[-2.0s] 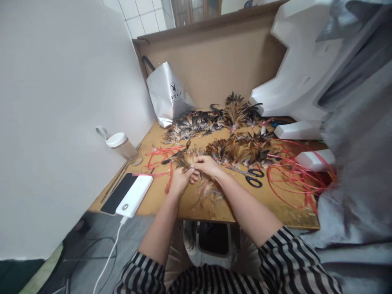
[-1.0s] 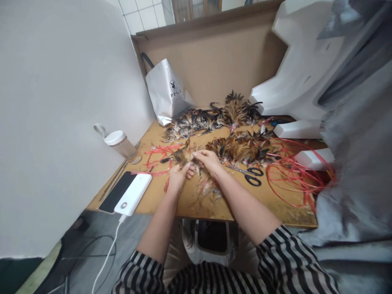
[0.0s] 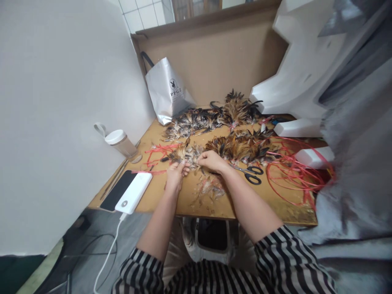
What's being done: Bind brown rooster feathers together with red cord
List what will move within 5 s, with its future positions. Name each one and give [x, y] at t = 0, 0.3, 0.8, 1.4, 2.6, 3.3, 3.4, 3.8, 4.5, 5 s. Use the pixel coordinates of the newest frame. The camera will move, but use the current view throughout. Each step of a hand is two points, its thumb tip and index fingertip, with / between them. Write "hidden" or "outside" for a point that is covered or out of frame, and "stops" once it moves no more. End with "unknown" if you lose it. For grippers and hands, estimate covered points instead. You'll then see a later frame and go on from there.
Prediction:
right hand: [198, 163]/[198, 164] [193, 157]/[193, 158] [190, 158]/[191, 159] [191, 161]/[190, 157] [194, 169]/[196, 172] [190, 158]/[190, 160] [188, 160]/[190, 161] [188, 164]/[190, 163] [190, 160]/[192, 161] [190, 160]/[193, 159]

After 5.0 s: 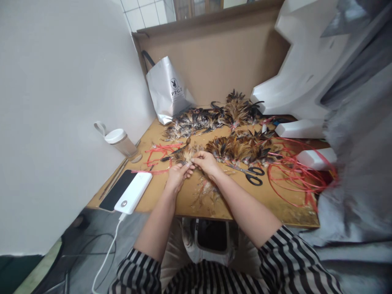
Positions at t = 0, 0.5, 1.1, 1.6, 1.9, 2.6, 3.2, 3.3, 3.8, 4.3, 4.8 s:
small bunch of brown rooster feathers: [185, 157] [185, 157] [185, 157] [168, 156] [173, 156] [175, 156] [177, 157] [178, 156] [180, 155] [179, 156] [182, 157]
left hand: [191, 164]/[192, 165] [191, 165]/[193, 167] [190, 164]/[192, 166] [174, 158]/[174, 158] [180, 160]/[180, 159] [182, 161]/[182, 160] [185, 162]/[185, 161] [185, 162]/[186, 161] [185, 162]/[186, 160] [186, 162]/[187, 161] [191, 165]/[192, 167]
right hand: [191, 160]/[194, 159] [189, 160]/[193, 162] [190, 158]/[193, 160] [199, 155]/[198, 155] [199, 157]/[197, 154] [199, 157]/[196, 156] [202, 147]/[200, 151] [199, 149]/[198, 152] [197, 151]/[198, 152] [190, 164]/[191, 165] [193, 162]/[191, 162]

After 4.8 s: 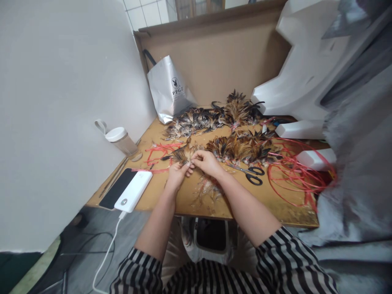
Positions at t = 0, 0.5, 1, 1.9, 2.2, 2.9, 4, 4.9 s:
small bunch of brown rooster feathers: [183, 156] [183, 157] [182, 155] [186, 158] [185, 157] [186, 155] [175, 157] [175, 158]
left hand: [192, 164]/[193, 166] [193, 164]/[193, 168] [189, 162]/[191, 166] [195, 167]/[196, 172] [195, 168]/[194, 173] [193, 167]/[194, 169] [183, 162]/[184, 164] [182, 163]/[184, 164]
right hand: [194, 161]/[192, 161] [192, 159]/[193, 158] [191, 159]/[191, 158] [191, 163]/[193, 165] [191, 166]/[193, 167] [189, 163]/[194, 165] [203, 156]/[202, 157] [204, 161]/[202, 163]

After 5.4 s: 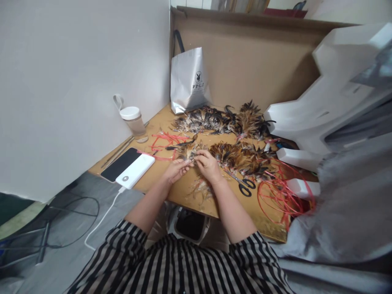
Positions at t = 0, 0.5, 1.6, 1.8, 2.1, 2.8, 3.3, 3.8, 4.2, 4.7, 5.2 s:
right hand: [198, 160]/[193, 159] [194, 162]/[189, 161] [192, 161]/[193, 162] [193, 162]/[194, 162] [197, 160]/[198, 160] [207, 163]/[207, 166] [206, 159]/[206, 160] [206, 162]/[205, 164] [206, 157]/[207, 159] [198, 160]/[197, 160] [195, 162]/[196, 163]

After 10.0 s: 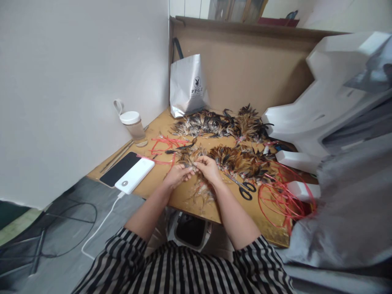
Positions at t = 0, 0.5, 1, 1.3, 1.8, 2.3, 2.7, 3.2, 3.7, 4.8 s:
right hand: [194, 163]/[196, 163] [195, 162]/[196, 161] [196, 161]/[197, 159] [191, 164]/[193, 165] [192, 163]/[193, 165] [191, 166]/[193, 168] [190, 168]/[191, 169] [192, 167]/[192, 168] stops

